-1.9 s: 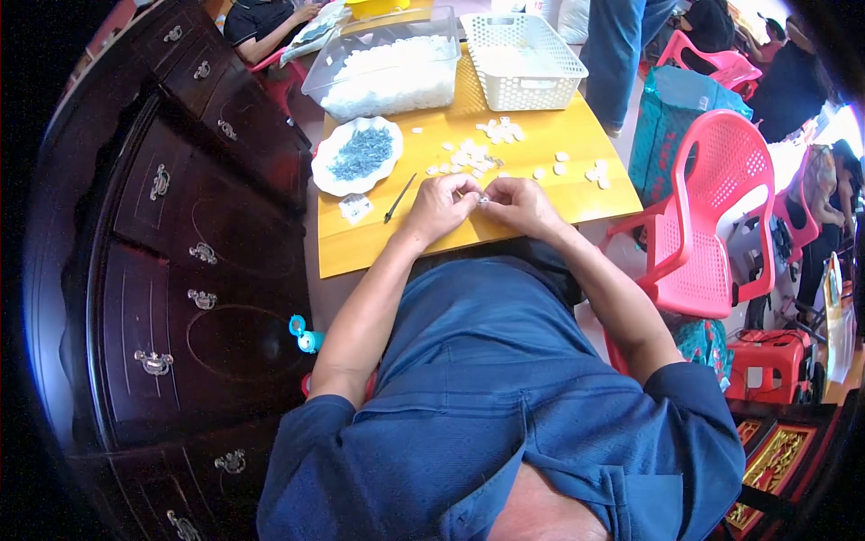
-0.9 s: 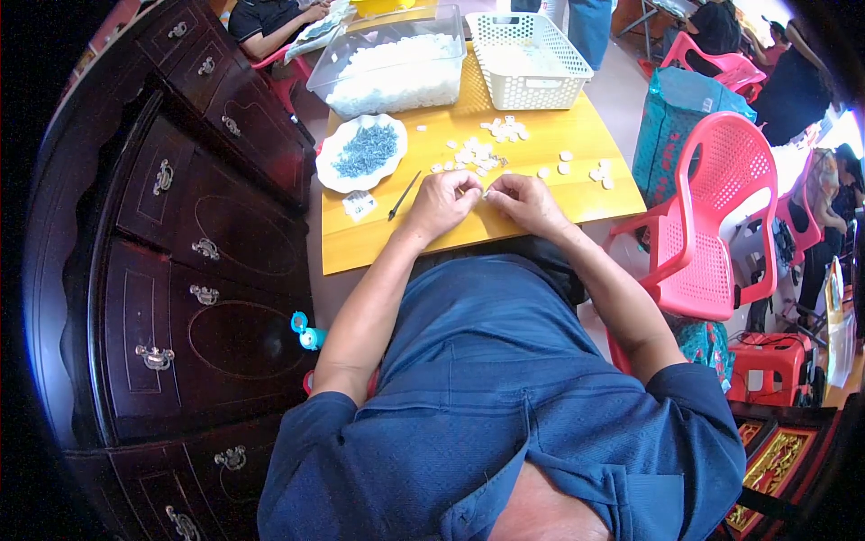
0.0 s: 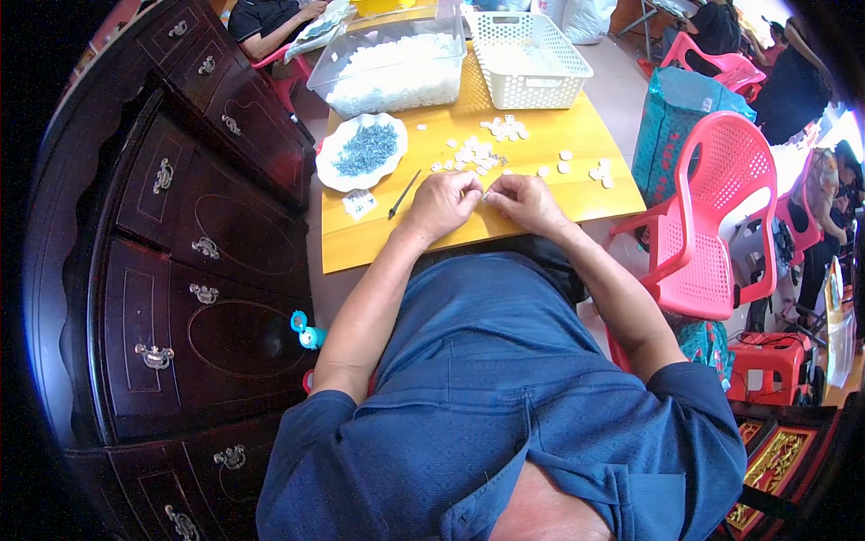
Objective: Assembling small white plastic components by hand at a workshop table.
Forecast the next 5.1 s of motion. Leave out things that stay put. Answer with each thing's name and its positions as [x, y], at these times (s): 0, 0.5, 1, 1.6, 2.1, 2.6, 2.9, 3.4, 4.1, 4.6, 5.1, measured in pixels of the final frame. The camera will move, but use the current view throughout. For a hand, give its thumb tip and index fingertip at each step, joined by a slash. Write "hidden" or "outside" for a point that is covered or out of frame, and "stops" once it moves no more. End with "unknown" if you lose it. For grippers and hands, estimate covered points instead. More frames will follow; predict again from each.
small white plastic housing: [485, 196] [485, 196] [485, 197] [504, 172] [541, 146] [529, 149] [543, 144] [532, 153] stops
left hand: [477, 191]/[476, 189] [479, 193]/[475, 193] [478, 194]/[477, 194] [483, 190]/[485, 184] [502, 182]/[505, 172] [504, 182]/[501, 171] [515, 138]/[514, 116] [166, 110]/[161, 11] unknown
right hand: [488, 199]/[491, 197] [488, 200]/[492, 196] [487, 198]/[493, 199] [502, 180]/[503, 186] [547, 144]/[542, 151] [532, 149]/[528, 155] [548, 143]/[541, 148] [538, 151]/[531, 157] [531, 166]/[529, 176] [538, 155]/[534, 162] [541, 155]/[536, 162]

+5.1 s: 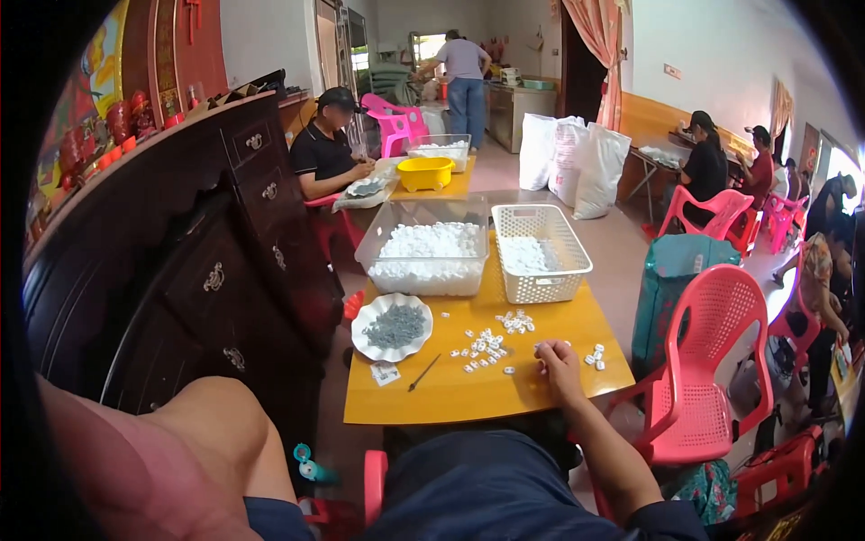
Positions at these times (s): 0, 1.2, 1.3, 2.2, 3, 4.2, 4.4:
small white plastic housing: [538, 348] [536, 345] [536, 344] [520, 354] [509, 370] [509, 354] [507, 354]
small white plastic cover with holes: [508, 369] hidden hidden [491, 363] [491, 362] [485, 361] [484, 360]
left hand: [134, 439]/[127, 436] [514, 372]/[512, 365] [514, 371]/[512, 367] [490, 370]/[496, 359] [489, 370]/[493, 356] [477, 362]/[480, 357] [475, 364]/[478, 361]
right hand: [542, 345]/[538, 350] [542, 342]/[535, 348] [542, 342]/[536, 347] [525, 352]/[521, 358] [514, 366]/[511, 373] [504, 363]/[504, 372] [502, 362]/[500, 371]

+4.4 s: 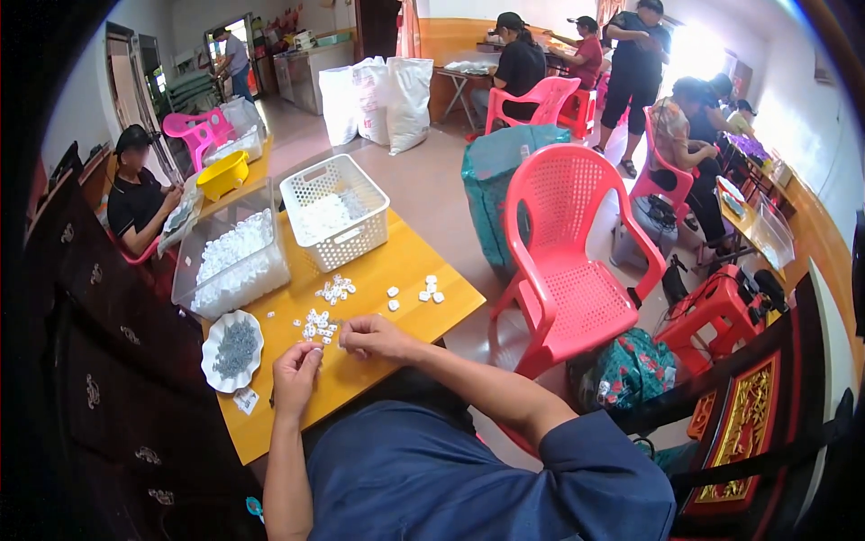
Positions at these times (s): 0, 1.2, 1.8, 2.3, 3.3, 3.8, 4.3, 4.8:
small white plastic housing: [342, 327] [343, 354] stops
small white plastic cover with holes: [318, 346] [332, 353] stops
left hand: [318, 351]/[321, 346] [338, 359]/[340, 344] [343, 358]/[346, 345] [343, 357]/[346, 343] [347, 357]/[337, 342] [344, 357]/[335, 345] stops

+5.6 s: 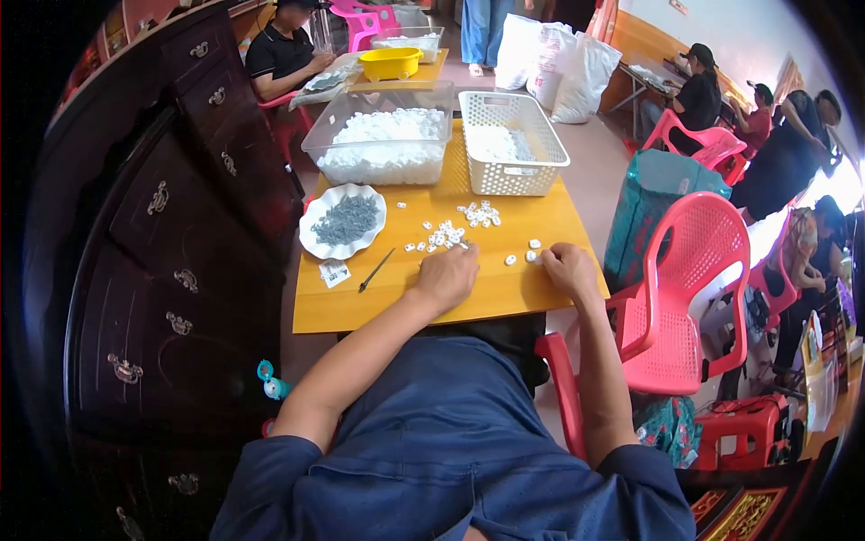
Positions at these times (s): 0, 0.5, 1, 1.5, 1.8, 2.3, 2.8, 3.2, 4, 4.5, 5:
left hand: [475, 267]/[474, 253] [474, 275]/[478, 257] [468, 303]/[470, 288] [465, 327]/[463, 322] [464, 314]/[460, 311] [462, 297]/[455, 293] [454, 292]/[452, 288] [452, 287]/[448, 286] [434, 279]/[431, 278] [425, 271]/[423, 271] [427, 272]/[424, 271]
right hand: [549, 253]/[552, 260] [544, 252]/[552, 257] [522, 252]/[530, 254] [498, 264]/[507, 266] [489, 271]/[496, 273] [466, 285]/[462, 298] [461, 285]/[460, 294] [460, 288]/[460, 294] [472, 250]/[476, 250] [457, 264]/[460, 266] [458, 271]/[464, 271]

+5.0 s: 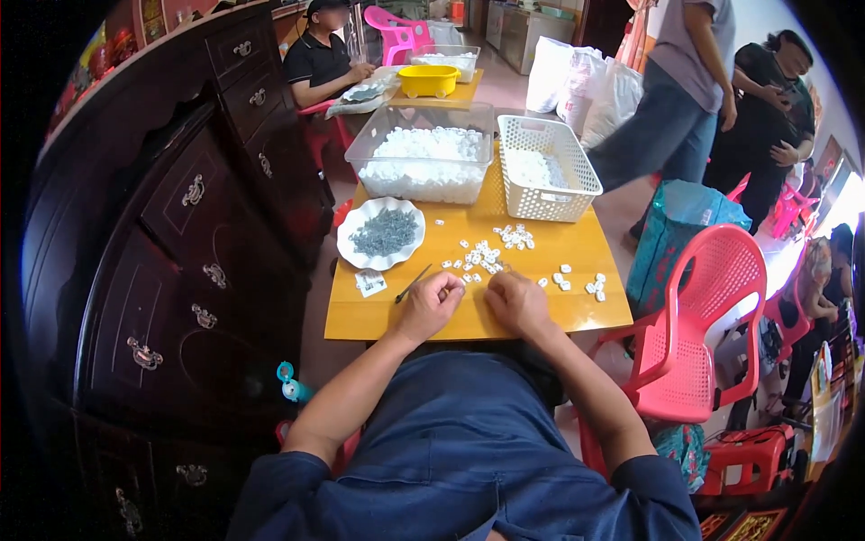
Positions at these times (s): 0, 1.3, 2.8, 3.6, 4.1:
right hand: [490, 290]/[495, 291] [479, 300]/[478, 306] stops

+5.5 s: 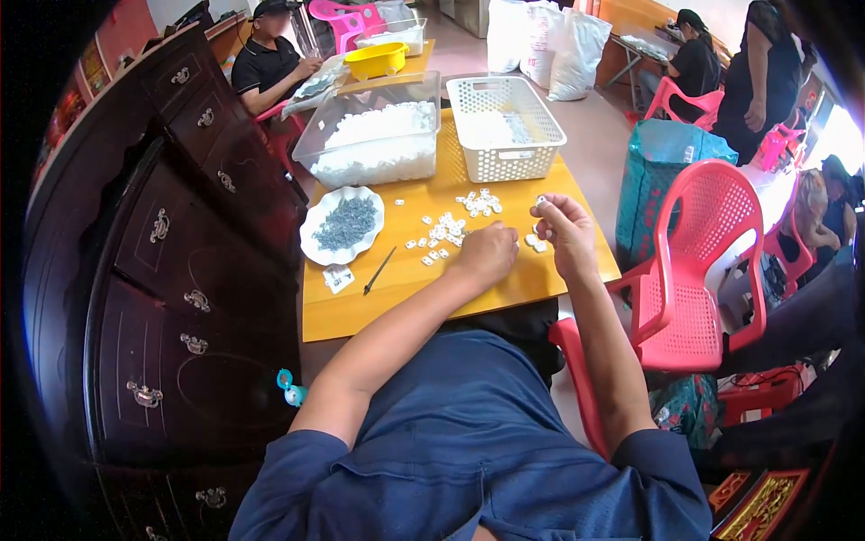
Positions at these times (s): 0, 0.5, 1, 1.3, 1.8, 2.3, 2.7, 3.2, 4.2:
small white plastic housing: [541, 200] [481, 243] [465, 266] [460, 273] [458, 276] [450, 283] stops
small white plastic cover with holes: hidden [447, 265] [432, 266] [439, 271] [444, 277] stops
left hand: [516, 247]/[510, 245] [448, 269]/[451, 260] [436, 273]/[435, 260] [442, 279]/[442, 265] [445, 284]/[447, 269] [449, 290]/[455, 273] [453, 288]/[448, 263] [453, 289]/[449, 269] [450, 288]/[447, 270]
right hand: [544, 202]/[542, 199] [484, 246]/[481, 242] [467, 267]/[465, 263] [463, 272]/[460, 269] [460, 277]/[458, 275] [455, 281]/[454, 286] [452, 274]/[449, 281] stops

